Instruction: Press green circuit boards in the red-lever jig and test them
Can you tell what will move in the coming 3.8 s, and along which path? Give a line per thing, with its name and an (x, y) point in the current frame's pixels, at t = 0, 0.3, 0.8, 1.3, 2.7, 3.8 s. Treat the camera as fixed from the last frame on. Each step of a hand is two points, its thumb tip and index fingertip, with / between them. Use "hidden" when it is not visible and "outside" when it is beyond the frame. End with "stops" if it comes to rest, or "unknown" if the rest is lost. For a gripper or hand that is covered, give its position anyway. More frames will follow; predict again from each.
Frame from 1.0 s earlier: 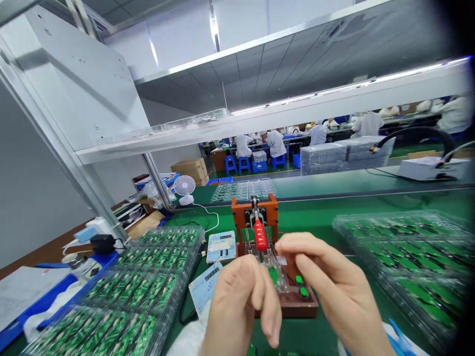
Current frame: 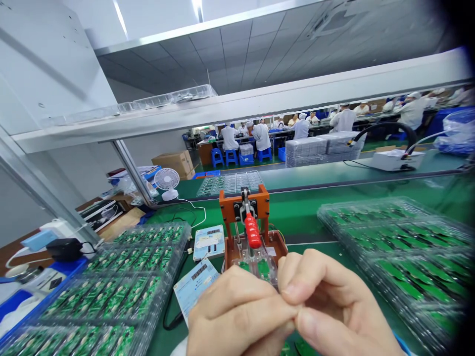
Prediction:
red-handled jig lever: (252, 231) (252, 231) (252, 231) (252, 231) (252, 231) (245, 171)
left hand: (296, 319)/(311, 310) (276, 307)/(282, 302) (271, 294)/(276, 297) (289, 312)/(287, 302) (250, 268)/(257, 291) (89, 246)/(80, 310)
right hand: (291, 311)/(288, 308) (279, 280)/(284, 262) (284, 282)/(288, 266) (304, 284)/(297, 303) (311, 254)/(320, 303) (249, 157)/(234, 152)

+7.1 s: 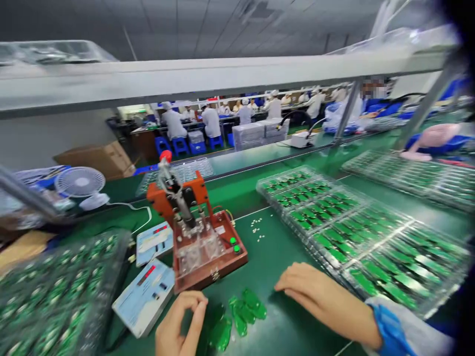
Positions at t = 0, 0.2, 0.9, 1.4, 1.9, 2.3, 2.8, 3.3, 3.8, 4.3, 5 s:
red-handled jig lever: (165, 158) (165, 158) (165, 158) (165, 158) (165, 158) (165, 158) (165, 158) (152, 160) (174, 215) (179, 219) (178, 219)
green circuit board: hidden hidden (195, 338) (193, 296) (192, 262) (195, 258) (191, 260) stops
green circuit board: hidden (251, 301) (241, 292) (213, 253) (211, 252) (210, 252) (205, 253) (205, 253) (205, 253) (205, 253) hidden
left hand: (198, 303)/(200, 316) (196, 325)/(205, 319) (191, 352)/(200, 324) (176, 353)/(184, 337) (193, 250)/(192, 250) (193, 252)/(192, 250) (187, 271)/(191, 278) (234, 307)/(238, 294) (235, 306)/(238, 295) (210, 300)/(214, 303) (161, 296)/(162, 248)
right hand: (287, 290)/(274, 293) (259, 310)/(246, 297) (244, 300)/(237, 286) (214, 256)/(209, 250) (214, 257)/(209, 252) (213, 257)/(210, 252) (215, 189)/(213, 184) (145, 147)/(130, 139) (193, 230)/(152, 232) (194, 238)/(163, 232) (189, 241)/(164, 231)

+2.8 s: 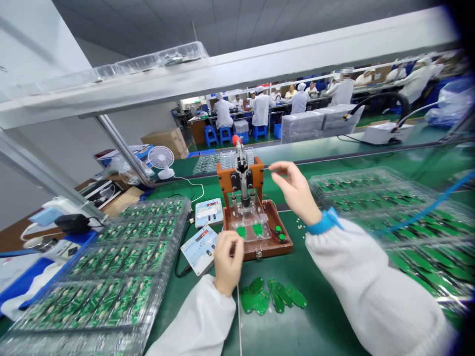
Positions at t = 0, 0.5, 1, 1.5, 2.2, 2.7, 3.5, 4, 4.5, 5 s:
red-handled jig lever: (237, 141) (239, 139) (245, 188) stops
left hand: (239, 239)/(242, 246) (276, 282)/(281, 273) (278, 282)/(281, 274) (258, 268)/(262, 271) (212, 253)/(213, 218) (210, 254)/(210, 217) (208, 259)/(209, 219) (281, 287)/(267, 288) (251, 225)/(243, 230) (248, 220)/(238, 219)
right hand: (274, 174)/(271, 169) (237, 127)/(225, 121) (259, 204)/(236, 196) (256, 211)/(241, 199) (252, 213)/(243, 197) (253, 213)/(243, 198) (252, 214)/(242, 197) (253, 214)/(241, 197) (254, 214)/(240, 200) (254, 215)/(239, 204)

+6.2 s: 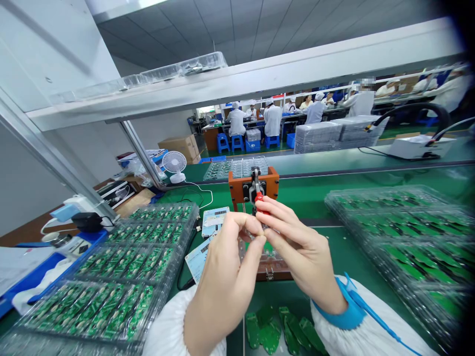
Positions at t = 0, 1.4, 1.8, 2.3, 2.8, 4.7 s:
red-handled jig lever: (260, 203) (263, 209) (262, 212) (253, 138) (251, 148) (251, 148)
left hand: (255, 234)/(254, 237) (342, 329)/(318, 348) outside outside (216, 221)/(216, 223) unknown
right hand: (265, 233)/(256, 216) (269, 225)/(257, 204) (259, 223)/(249, 207) (246, 117)/(242, 128) (290, 207)/(286, 203) outside

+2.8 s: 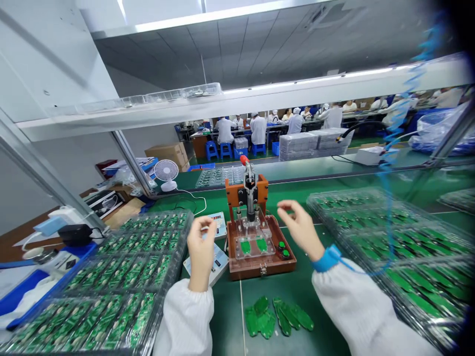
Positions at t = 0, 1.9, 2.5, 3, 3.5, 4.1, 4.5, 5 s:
green circuit board: hidden hidden hidden (251, 320) (251, 320) (246, 294) (246, 247) (246, 247)
green circuit board: (303, 317) (303, 317) (303, 317) (303, 317) (303, 317) (296, 288) (265, 245) (264, 245)
right hand: (278, 208)/(274, 205) (460, 225)/(464, 225) (450, 213)/(463, 217) (361, 330)/(342, 327) (319, 342)/(292, 305) (299, 299)/(288, 280) (263, 253)/(260, 243) (264, 251)/(263, 245)

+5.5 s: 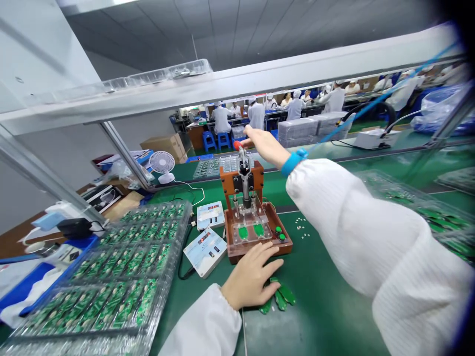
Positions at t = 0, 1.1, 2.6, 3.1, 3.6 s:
red-handled jig lever: (238, 146) (247, 187) stops
left hand: (278, 285)/(284, 264) (281, 284)/(284, 267) (219, 254)/(216, 222) (210, 258)/(211, 221) (210, 260)/(210, 222)
right hand: (244, 126)/(239, 136) (254, 210)/(245, 197) (256, 213)/(251, 195) stops

